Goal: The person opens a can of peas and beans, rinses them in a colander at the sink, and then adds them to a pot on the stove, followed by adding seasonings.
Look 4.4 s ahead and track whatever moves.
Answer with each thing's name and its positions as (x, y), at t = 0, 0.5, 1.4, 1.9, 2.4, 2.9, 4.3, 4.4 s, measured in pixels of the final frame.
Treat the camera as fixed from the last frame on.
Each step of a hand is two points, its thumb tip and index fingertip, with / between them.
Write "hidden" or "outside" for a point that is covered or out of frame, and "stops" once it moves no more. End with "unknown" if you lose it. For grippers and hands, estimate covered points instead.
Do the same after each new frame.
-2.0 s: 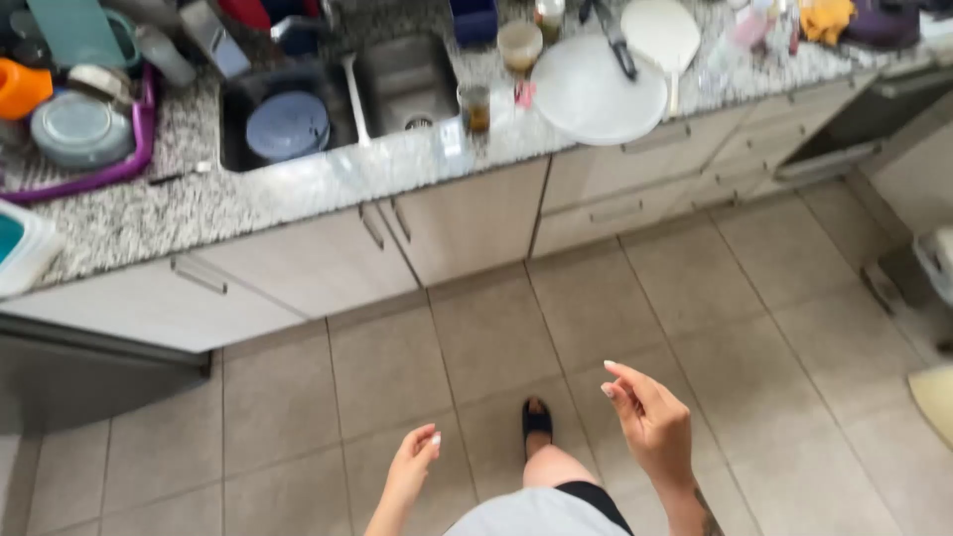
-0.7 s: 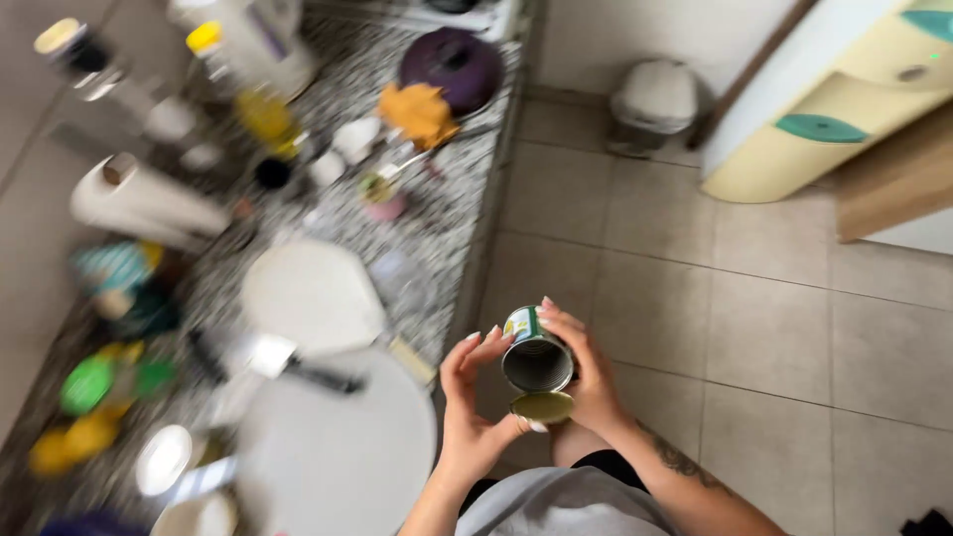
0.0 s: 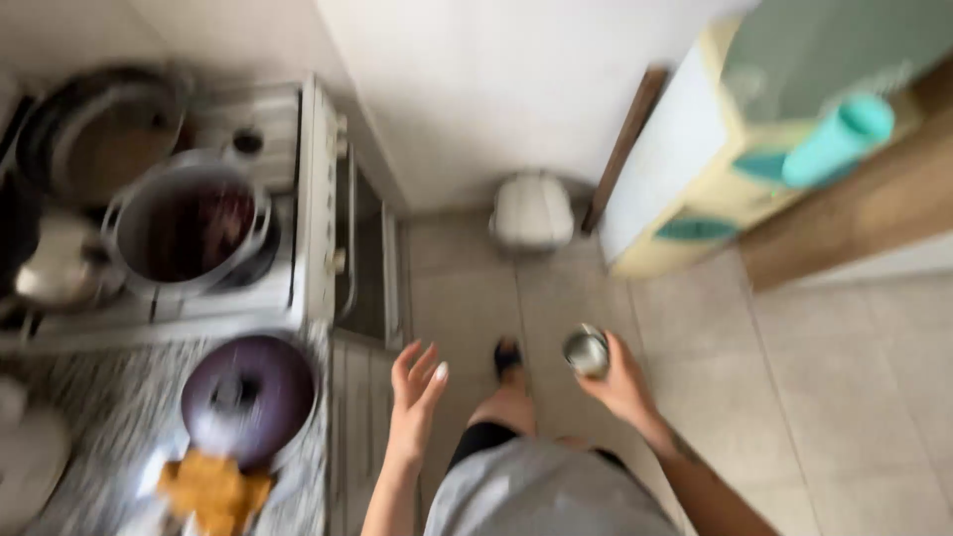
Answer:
empty open tin can: (587, 353) (642, 315) hidden hidden hidden hidden hidden hidden
left hand: (441, 377)/(423, 350) (408, 247)/(403, 248) unknown
right hand: (579, 382)/(603, 338) (631, 296)/(646, 313) (535, 301)/(541, 301) outside outside outside outside outside

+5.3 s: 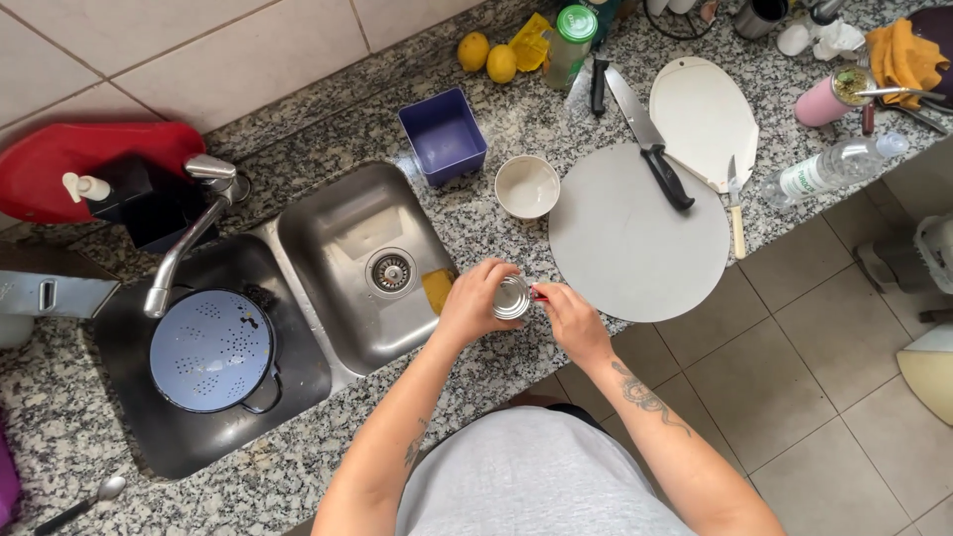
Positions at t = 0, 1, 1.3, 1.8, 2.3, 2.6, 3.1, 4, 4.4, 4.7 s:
tin can of peas: (509, 296) (508, 259) (509, 263) (508, 260) (511, 265) (510, 260) (510, 262) stops
small red can opener: (538, 295) (536, 278) (545, 271) (548, 270) (549, 283) (549, 284) (546, 265) (542, 285) (543, 277) (540, 265)
left hand: (517, 330)/(517, 273) (516, 278)/(500, 231) (513, 288)/(507, 232) (524, 277)/(500, 237) (528, 282)/(500, 242) (529, 281)/(499, 242) (524, 292)/(501, 248) (526, 283)/(496, 244) (525, 282)/(494, 240) (518, 295)/(497, 243)
right hand: (538, 300)/(534, 287) (529, 273)/(537, 286) (536, 264)/(544, 275) (538, 255)/(549, 270) (543, 256)/(550, 271) (541, 262)/(545, 272) (540, 262)/(544, 270) (539, 269)/(542, 281) (536, 254)/(535, 262) (533, 259)/(535, 267)

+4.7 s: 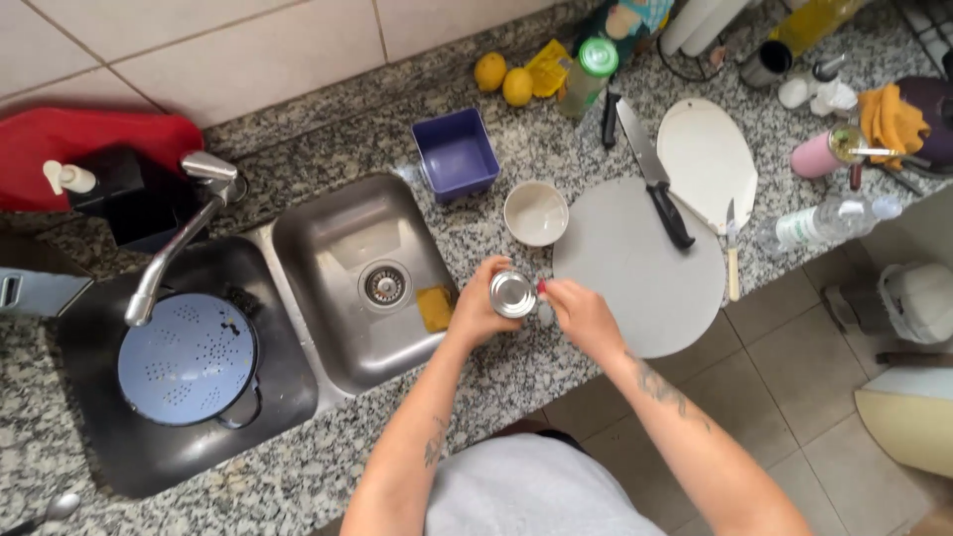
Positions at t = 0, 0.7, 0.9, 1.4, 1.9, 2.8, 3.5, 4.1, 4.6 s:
small red can opener: (542, 290) (546, 297) (546, 306) (543, 295) (548, 287) (547, 279) (542, 262) (539, 262) (543, 269)
left hand: (525, 324)/(506, 268) (528, 316)/(510, 267) (529, 312)/(510, 268) (531, 306)/(503, 258) (529, 309)/(506, 265) (528, 312)/(508, 256) (522, 305)/(504, 260) (520, 300)/(502, 257) (526, 299)/(505, 260)
right hand: (543, 289)/(543, 296) (545, 284)/(549, 299) (546, 287)/(549, 303) (543, 273)/(543, 286) (544, 273)/(551, 288) (540, 266)/(544, 275) (543, 268)/(550, 273) (540, 262)/(544, 265) (538, 261)/(553, 281)

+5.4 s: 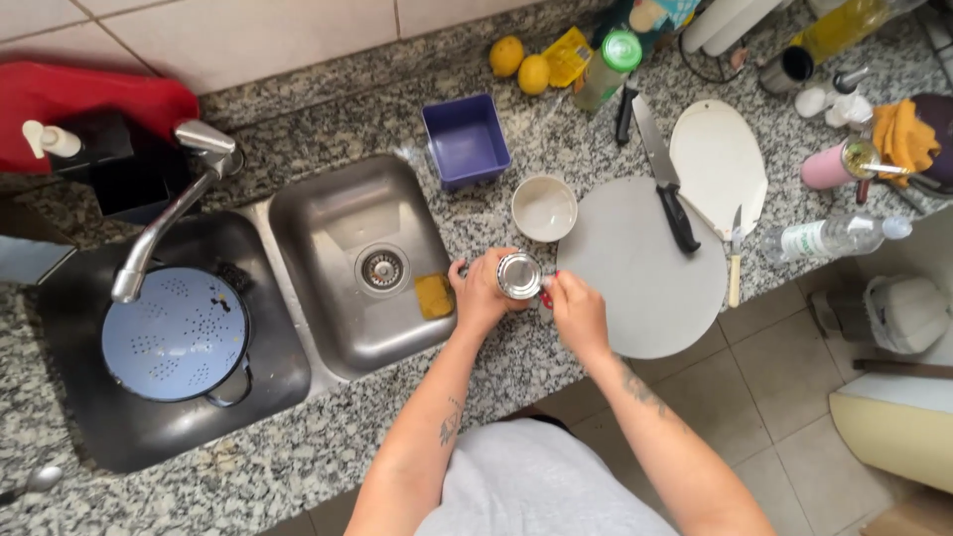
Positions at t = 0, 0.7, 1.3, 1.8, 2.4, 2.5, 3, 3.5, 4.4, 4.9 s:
tin can of peas: (518, 277) (527, 290) (522, 282) (520, 295) (523, 292) (526, 290) (525, 294) (417, 328) (416, 385) (391, 392)
small red can opener: (546, 293) (556, 299) (547, 301) (547, 292) (547, 309) (550, 307) (563, 267) stops
light blue colander: (174, 333) (174, 333) (174, 333) (174, 333) (174, 333) (174, 333) (174, 333) (174, 333) (147, 337) (151, 331)
left hand: (536, 304)/(510, 261) (538, 309)/(524, 264) (539, 307)/(520, 264) (533, 318)/(516, 264) (537, 315)/(515, 269) (536, 316)/(518, 268) (516, 290)/(508, 282) (462, 385)/(456, 349) (88, 393)/(72, 370) (55, 396)/(54, 360)
right hand: (548, 283)/(553, 302) (553, 276)/(558, 292) (553, 294)/(555, 311) (547, 290)/(553, 301) (552, 290)/(553, 306) (558, 295)/(560, 307) (517, 321)/(539, 263) (418, 341)/(416, 293) (384, 404)/(442, 368) (166, 191)/(145, 133)

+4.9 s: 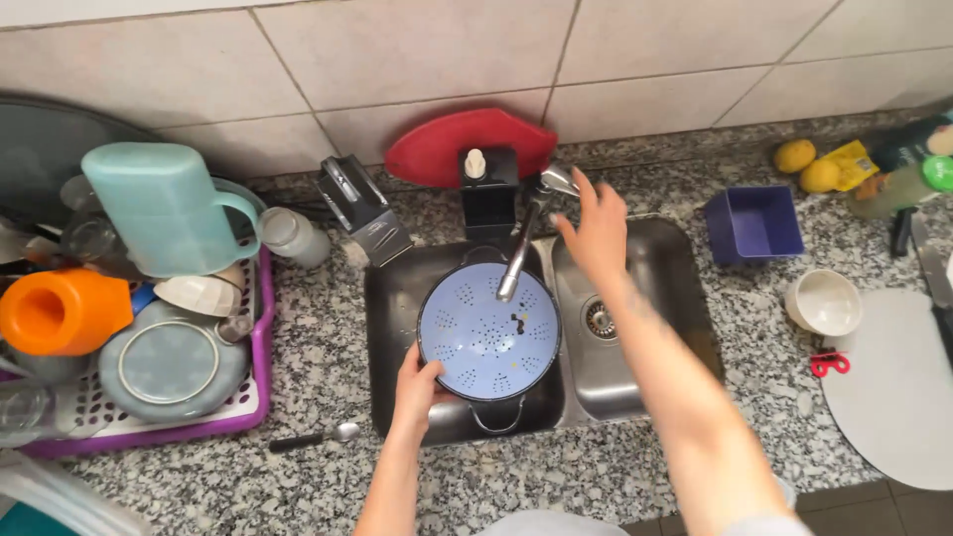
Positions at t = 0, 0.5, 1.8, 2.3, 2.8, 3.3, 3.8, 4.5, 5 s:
light blue colander: (488, 332) (481, 325) (467, 345) (491, 332) (605, 318) (613, 317) (541, 328) (478, 326) (477, 319)
left hand: (442, 370)/(423, 338) (424, 356)/(408, 322) (402, 336)/(406, 301) (454, 279)/(459, 253) (464, 364)/(479, 355) (477, 392)/(491, 380) (477, 365)/(460, 328) (485, 334)/(478, 302) (479, 348)/(467, 320)
right hand: (563, 224)/(579, 179) (555, 202)/(548, 155) (523, 340)/(531, 312) (540, 362)/(562, 355) (626, 393)/(654, 413) (620, 426)/(647, 449) (565, 388)/(562, 410) (532, 350)/(532, 337) (535, 323)/(537, 324)

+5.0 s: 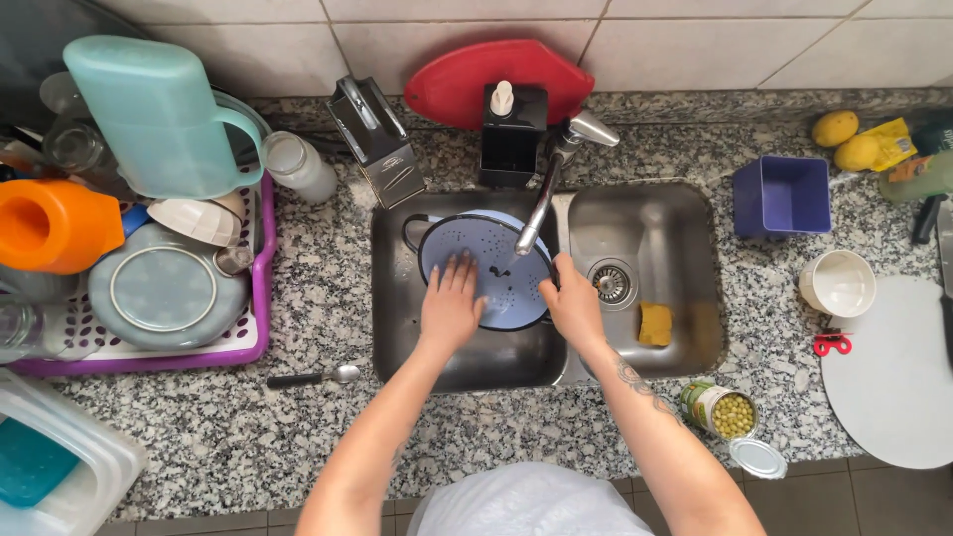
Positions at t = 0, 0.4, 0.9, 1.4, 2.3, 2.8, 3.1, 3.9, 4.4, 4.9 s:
tin can of peas: (721, 409) (721, 409) (721, 409) (721, 409) (721, 409) (721, 409) (727, 405) (505, 318) (487, 315) (509, 276)
light blue colander: (487, 271) (482, 259) (488, 278) (488, 302) (469, 292) stops
left hand: (488, 300)/(477, 271) (450, 353)/(439, 333) (444, 316)/(449, 292) (416, 274)/(422, 263) (417, 312)/(407, 297) (427, 311)/(402, 293) (437, 324)/(415, 301) (401, 356)/(393, 339) (399, 355)/(393, 339) (413, 355)/(407, 340)
right hand: (551, 279)/(553, 280) (539, 274)/(547, 266) (530, 280)/(542, 280) (543, 319)/(544, 330) (521, 288)/(535, 289) (693, 460)/(731, 463) (703, 411)/(765, 400) (491, 355)/(513, 310) (460, 296)/(485, 315) (489, 308)/(511, 258)

